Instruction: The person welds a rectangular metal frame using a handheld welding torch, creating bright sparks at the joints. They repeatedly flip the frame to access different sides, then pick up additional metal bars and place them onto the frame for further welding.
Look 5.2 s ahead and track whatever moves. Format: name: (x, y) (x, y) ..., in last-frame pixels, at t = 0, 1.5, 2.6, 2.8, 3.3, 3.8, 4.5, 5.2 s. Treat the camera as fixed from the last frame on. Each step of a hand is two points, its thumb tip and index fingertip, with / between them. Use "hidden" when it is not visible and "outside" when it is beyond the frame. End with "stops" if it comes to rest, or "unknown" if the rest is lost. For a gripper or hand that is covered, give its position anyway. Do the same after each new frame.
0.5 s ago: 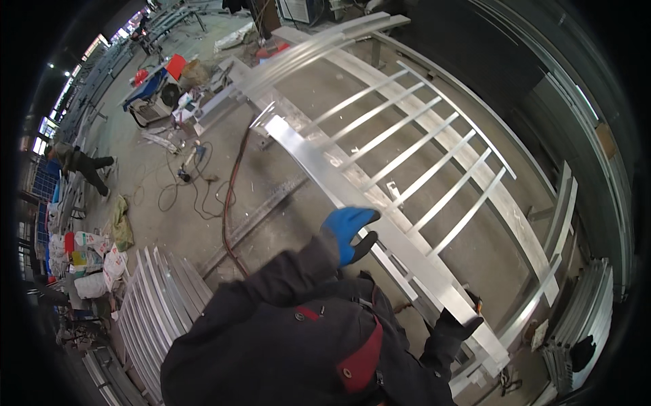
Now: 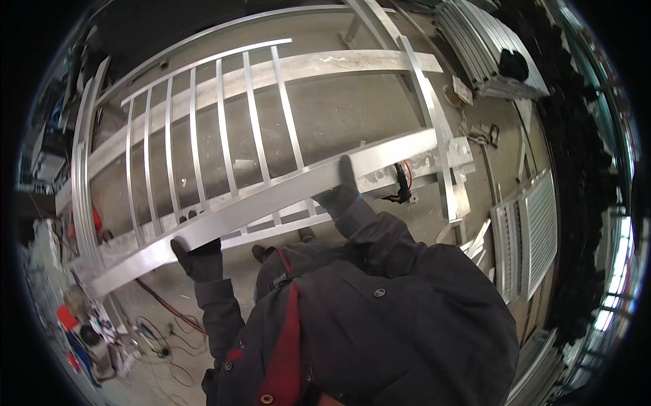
long rectangular aluminum tube: (267, 200) (251, 206) (242, 224) (242, 228) (233, 218) (225, 225) (223, 234) (205, 274)
left hand: (171, 246)/(185, 219) (129, 246)/(141, 230) (117, 276)/(114, 246) (115, 281)/(112, 248) (118, 257)/(129, 241) (122, 260)/(130, 246) (119, 265)/(126, 249) (186, 272)/(192, 263)
right hand: (341, 158)/(321, 161) (322, 190)/(315, 176) (314, 203)/(303, 178) (311, 206)/(301, 182) (297, 212)/(289, 190) (295, 204)/(291, 191) (290, 213)/(284, 218) (339, 255)/(348, 249)

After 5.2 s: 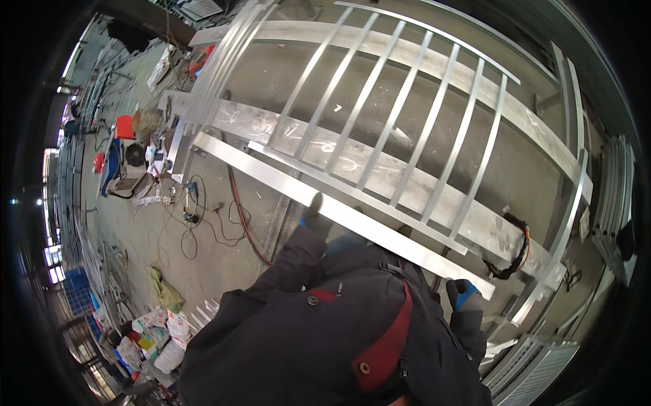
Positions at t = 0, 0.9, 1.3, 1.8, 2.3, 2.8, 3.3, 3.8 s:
long rectangular aluminum tube: (328, 207) (332, 211) (298, 212) (313, 201) (342, 167) (354, 169) (366, 170) (377, 169)
aluminum railing frame with slats: (387, 124) (387, 124) (391, 128) (374, 107) (381, 91) (393, 110) (407, 115) (407, 109)
left hand: (316, 194)/(325, 190) (286, 177)/(295, 175) (273, 193)/(278, 191) (289, 177)/(295, 172) (322, 148)/(327, 147) (316, 149)/(321, 149) (311, 143)/(314, 143) (324, 182)/(335, 187)
right hand: (450, 285)/(455, 284) (410, 264)/(410, 245) (403, 224)/(411, 215) (433, 224)/(443, 215) (447, 215)/(458, 203) (433, 224)/(442, 209) (420, 227)/(427, 213) (423, 226)/(420, 214)

